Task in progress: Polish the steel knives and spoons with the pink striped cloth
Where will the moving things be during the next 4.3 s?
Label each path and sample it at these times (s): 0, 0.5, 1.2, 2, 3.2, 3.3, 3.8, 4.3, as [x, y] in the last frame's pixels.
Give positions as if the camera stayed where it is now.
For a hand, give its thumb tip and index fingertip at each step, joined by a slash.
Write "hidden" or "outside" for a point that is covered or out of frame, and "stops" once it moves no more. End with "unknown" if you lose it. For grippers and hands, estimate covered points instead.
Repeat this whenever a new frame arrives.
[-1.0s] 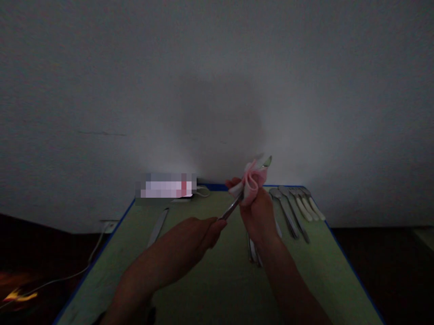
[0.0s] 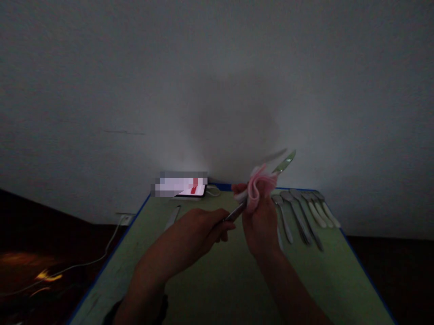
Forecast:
pink striped cloth: [258, 187] [281, 185] [249, 200] [252, 196] [246, 196] [245, 198] [262, 192] [246, 197]
left hand: [231, 226]/[229, 234] [228, 225]/[237, 211] [233, 225]/[225, 223] [237, 225]/[239, 229] [233, 224]/[238, 226] [234, 223]/[235, 230] [234, 236]/[220, 250] [239, 220]/[236, 235]
right hand: [254, 186]/[243, 188] [290, 177]/[284, 175] [253, 191]/[244, 199] [256, 192]/[232, 197] [248, 195]/[223, 201] [250, 196]/[223, 201] [268, 186]/[252, 184] [252, 195]/[231, 194]

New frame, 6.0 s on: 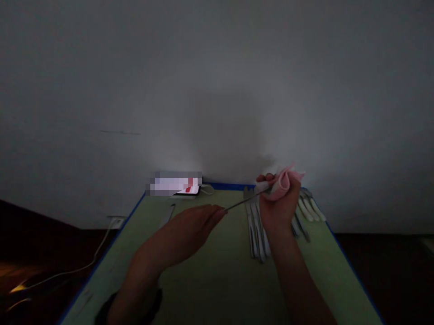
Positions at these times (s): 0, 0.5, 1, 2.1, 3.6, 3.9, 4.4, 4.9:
steel table knife: [245, 200] [260, 222] [229, 216] [225, 234] [230, 226] [225, 231] [227, 232] [230, 235]
pink striped cloth: [281, 182] [296, 186] hidden hidden [225, 236] [220, 245] [221, 238] [243, 218]
left hand: [225, 216]/[228, 219] [245, 256]/[245, 261] [221, 248]/[222, 255] [221, 266]/[225, 265] [217, 250]/[218, 269] [220, 260]/[218, 267] [219, 256]/[214, 262] [218, 256]/[219, 266]
right hand: [289, 176]/[282, 177] [304, 177]/[297, 183] unknown

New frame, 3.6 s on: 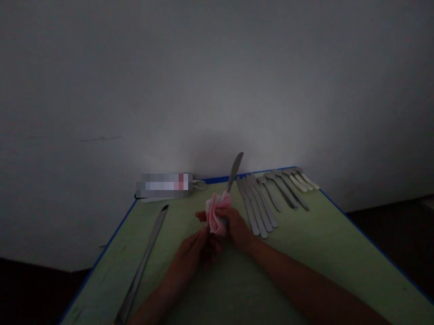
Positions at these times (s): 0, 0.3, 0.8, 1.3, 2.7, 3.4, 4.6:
steel table knife: [222, 205] [218, 210] [219, 210] [224, 214] [226, 221] [231, 222] [223, 219]
pink striped cloth: [218, 213] [214, 221] [215, 216] [235, 196] [236, 189] [244, 190] [221, 209]
left hand: [212, 228]/[217, 249] [215, 235]/[216, 248] [214, 232]/[211, 242] [214, 235]/[217, 247] [221, 247]/[221, 252] [224, 251]/[222, 255] [216, 246]/[217, 245]
right hand: [217, 211]/[203, 214] [212, 220]/[199, 224] [214, 211]/[200, 228] [234, 192]/[224, 203] [235, 183]/[225, 199] [247, 182]/[231, 198] [223, 199]/[211, 219]

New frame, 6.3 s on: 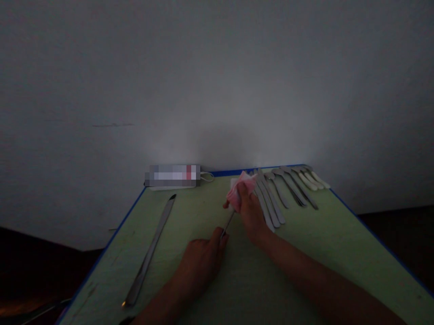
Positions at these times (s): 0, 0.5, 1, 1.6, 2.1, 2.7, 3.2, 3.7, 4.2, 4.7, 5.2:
steel table knife: [232, 214] [231, 216] [237, 216] [234, 213] [229, 202] [231, 200] [243, 211] [244, 206] [243, 207] [240, 203] [237, 198]
pink striped cloth: [240, 190] [237, 196] [258, 179] [251, 177] [232, 193] [228, 200] [274, 170] [261, 181] [271, 174] [259, 182] [231, 201]
left hand: [224, 238]/[223, 238] [225, 239]/[222, 240] [228, 241]/[226, 241] [226, 234]/[231, 242] [221, 227]/[230, 240] [222, 232]/[226, 239] [227, 237]/[234, 224] [228, 234]/[232, 223] [226, 232]/[231, 221] [220, 226]/[223, 217] [222, 230]/[224, 235]
right hand: [242, 181]/[229, 199] [245, 183]/[229, 200] [262, 172]/[243, 187] [255, 168]/[244, 175] [230, 189]/[230, 205] [228, 194]/[226, 210] [275, 160]/[275, 164] [264, 174]/[261, 180] [276, 159]/[273, 167] [261, 174]/[250, 190] [231, 192]/[225, 211]

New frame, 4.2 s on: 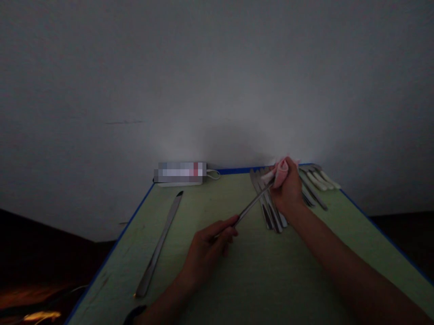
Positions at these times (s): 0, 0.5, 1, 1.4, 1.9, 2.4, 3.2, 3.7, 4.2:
steel table knife: [250, 205] [248, 200] [244, 196] [242, 196] [240, 200] [247, 209] [247, 213] [240, 211] [248, 212]
pink striped cloth: [280, 172] [267, 180] [239, 199] [236, 201] [234, 204] [257, 183] [268, 176] [250, 188] hidden
left hand: [233, 229]/[238, 219] [228, 223]/[230, 214] [229, 227]/[231, 232] [231, 224]/[231, 233] [231, 225]/[231, 237] [235, 236]/[231, 252] [234, 236]/[237, 245] [231, 232]/[235, 236] [231, 229]/[241, 238]
right hand: [286, 157]/[283, 164] [270, 172]/[257, 188] [239, 189]/[232, 208] [237, 192]/[231, 211] [233, 198]/[229, 216] [261, 175]/[247, 185] [272, 167]/[257, 179] [252, 180]/[242, 196] unknown

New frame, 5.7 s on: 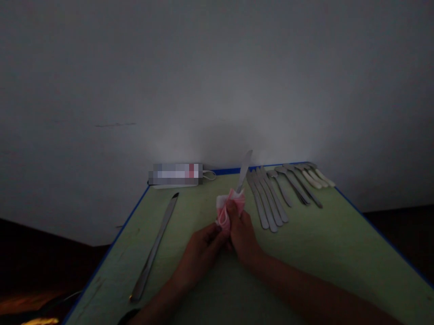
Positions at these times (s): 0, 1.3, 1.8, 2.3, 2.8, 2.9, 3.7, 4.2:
steel table knife: [235, 200] [239, 210] [229, 209] [233, 192] [224, 190] [225, 194] [227, 197] [240, 178]
pink striped cloth: [229, 209] hidden [228, 199] [244, 165] [216, 196] [226, 183] [231, 171] [257, 151]
left hand: [229, 229]/[229, 242] [232, 233]/[231, 252] [226, 228]/[227, 243] [215, 214]/[226, 226] [208, 215]/[206, 242] [210, 216]/[204, 242] [224, 223]/[222, 247] [233, 208]/[226, 223]

